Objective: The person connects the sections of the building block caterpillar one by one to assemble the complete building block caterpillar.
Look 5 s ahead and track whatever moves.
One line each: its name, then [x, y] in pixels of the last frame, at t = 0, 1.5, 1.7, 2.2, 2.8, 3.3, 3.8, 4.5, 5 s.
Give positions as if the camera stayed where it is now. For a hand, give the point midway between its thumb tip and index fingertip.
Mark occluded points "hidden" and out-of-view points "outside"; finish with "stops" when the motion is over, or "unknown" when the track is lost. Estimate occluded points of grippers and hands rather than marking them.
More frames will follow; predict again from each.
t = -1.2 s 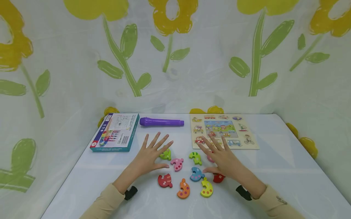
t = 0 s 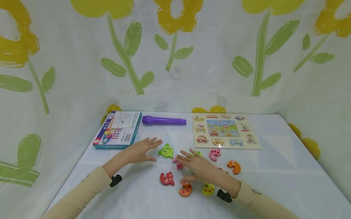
green caterpillar head block: [166, 152] [165, 154] [163, 155] [158, 158] [156, 160] stops
red caterpillar block number 2: [167, 178] [167, 179] [167, 179] [166, 178] [164, 172] [162, 168] stops
left hand: [158, 152] [165, 153] [162, 155] [157, 158] [155, 159] stops
right hand: [176, 171] [168, 181] [168, 181] [167, 179] [165, 172] [163, 168] stops

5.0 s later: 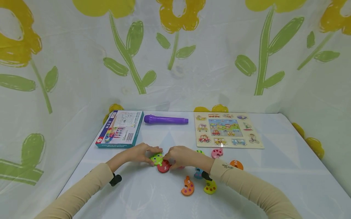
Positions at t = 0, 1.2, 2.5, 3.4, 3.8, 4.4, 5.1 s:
orange dotted caterpillar block: [188, 188] [188, 188] [188, 189] [180, 182] [175, 180] [171, 176] [169, 174]
right hand: [165, 166] [173, 167] [184, 189] [177, 181] [171, 180] [167, 176] [167, 175]

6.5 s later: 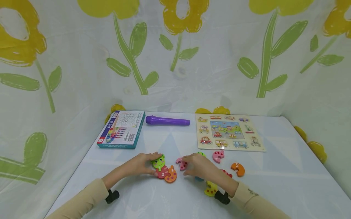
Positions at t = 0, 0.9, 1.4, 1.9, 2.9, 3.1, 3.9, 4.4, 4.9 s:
pink dotted caterpillar block: [182, 164] [181, 163] [181, 163] [180, 162] [175, 166] stops
right hand: [181, 169] [181, 167] [181, 166] [181, 164] [175, 168] [174, 169] [174, 171] [178, 167] [188, 162]

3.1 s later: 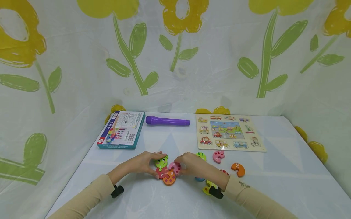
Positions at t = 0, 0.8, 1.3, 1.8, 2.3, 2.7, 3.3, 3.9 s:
right hand: [174, 170] [174, 172] [178, 167] [188, 163] [196, 162] [200, 163] [202, 161] [199, 160]

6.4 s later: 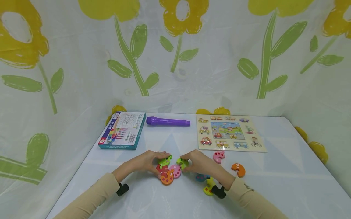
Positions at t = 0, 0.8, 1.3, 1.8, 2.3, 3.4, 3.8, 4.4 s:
blue caterpillar block: [202, 178] [202, 178] [202, 178] [202, 178] [202, 178] [201, 174] [199, 173] [193, 171]
right hand: [180, 166] [179, 166] [185, 162] [193, 166] [199, 170] [198, 176] [196, 174] [190, 172]

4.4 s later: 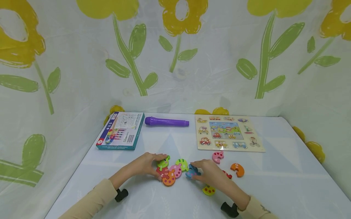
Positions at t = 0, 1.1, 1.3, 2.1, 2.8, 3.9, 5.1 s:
yellow dotted caterpillar block: [209, 190] [209, 190] [209, 190] [209, 190] [209, 190] [210, 188] [203, 180]
right hand: [190, 173] [187, 172] [187, 172] [189, 170] [198, 176] [205, 190] [199, 181]

